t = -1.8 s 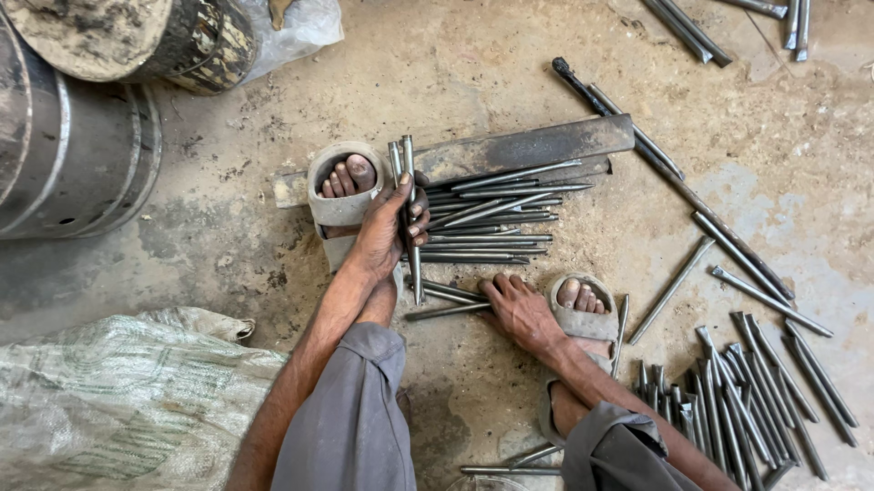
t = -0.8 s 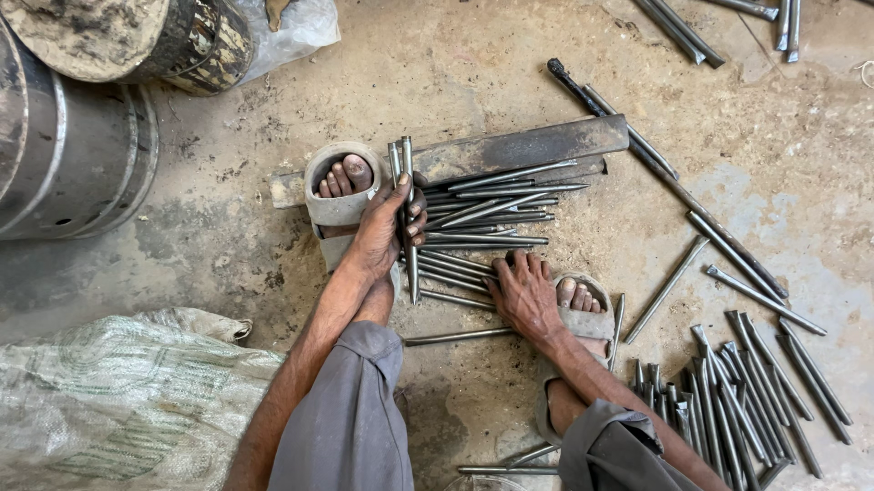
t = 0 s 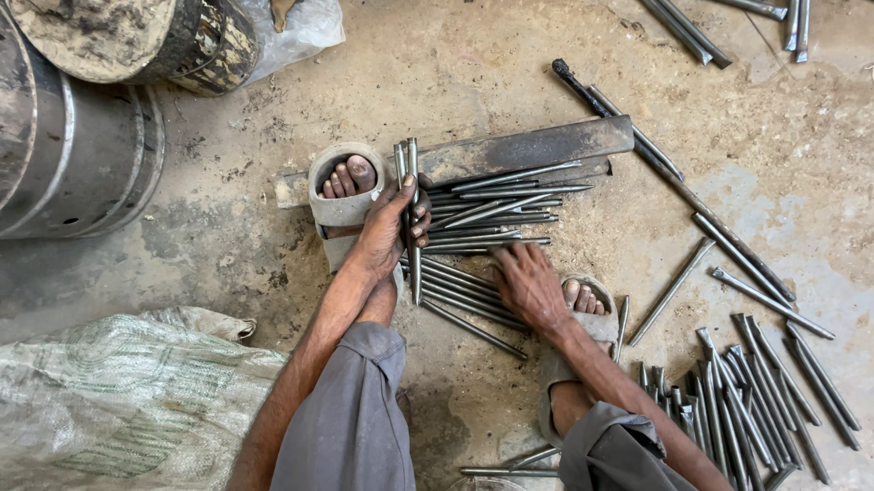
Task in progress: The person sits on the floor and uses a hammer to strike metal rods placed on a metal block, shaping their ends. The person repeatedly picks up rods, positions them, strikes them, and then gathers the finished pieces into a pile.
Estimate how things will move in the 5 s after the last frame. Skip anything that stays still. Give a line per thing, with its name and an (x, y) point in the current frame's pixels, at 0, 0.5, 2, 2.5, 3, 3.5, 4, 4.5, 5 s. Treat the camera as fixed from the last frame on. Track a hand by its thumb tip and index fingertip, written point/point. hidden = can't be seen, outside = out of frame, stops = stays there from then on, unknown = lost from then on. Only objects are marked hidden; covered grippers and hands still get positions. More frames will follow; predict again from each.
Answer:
steel rod: (474, 329) (474, 329) (463, 339) (446, 366) stops
steel rod: (472, 310) (472, 310) (463, 329) (458, 341) stops
right hand: (494, 271)/(495, 250) (492, 264)/(501, 243) (491, 277)/(490, 264) (527, 234)/(537, 206) (532, 245)/(535, 224) (511, 289)/(506, 272) (520, 243)/(532, 215) (521, 242)/(522, 206) (519, 240)/(524, 206)

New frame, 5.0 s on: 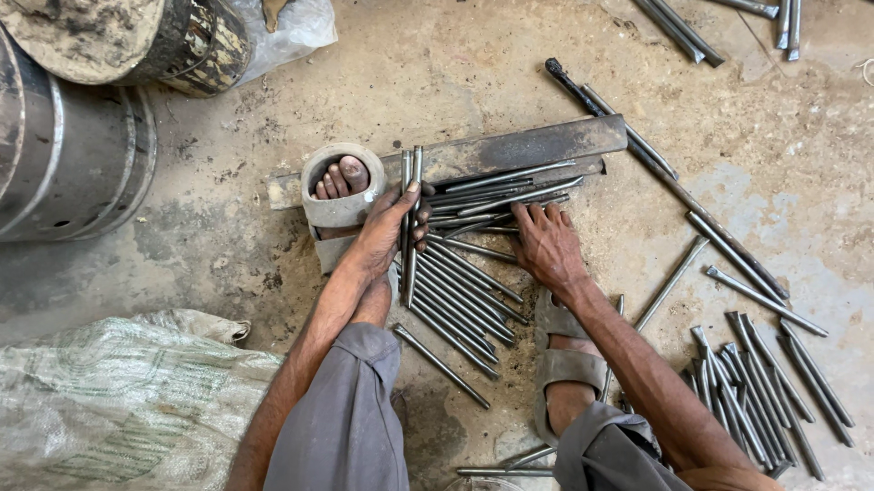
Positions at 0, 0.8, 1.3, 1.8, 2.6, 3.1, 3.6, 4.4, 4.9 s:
bunch of steel rods: (492, 218) (482, 217) (482, 217) (478, 218) (480, 221) (479, 257) stops
right hand: (514, 239)/(519, 206) (516, 283)/(498, 261) (502, 279)/(483, 262) (486, 244)/(486, 227) (487, 243)/(491, 215) (519, 286)/(526, 277) (506, 236)/(522, 211) (541, 240)/(544, 232) (520, 282)/(525, 274)

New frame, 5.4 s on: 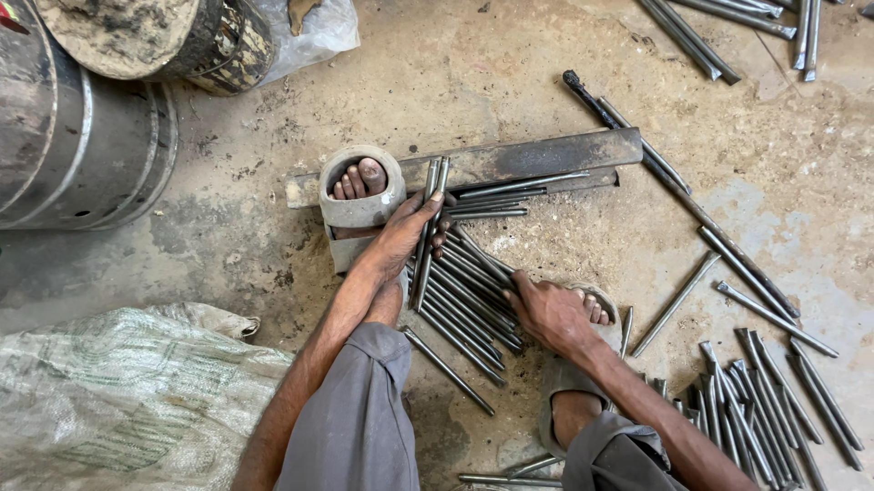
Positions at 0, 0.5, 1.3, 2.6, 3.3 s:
right hand: (514, 294)/(521, 290) (511, 265)/(521, 253) (489, 264)/(497, 241) (505, 232)/(514, 206) (485, 241)/(492, 218)

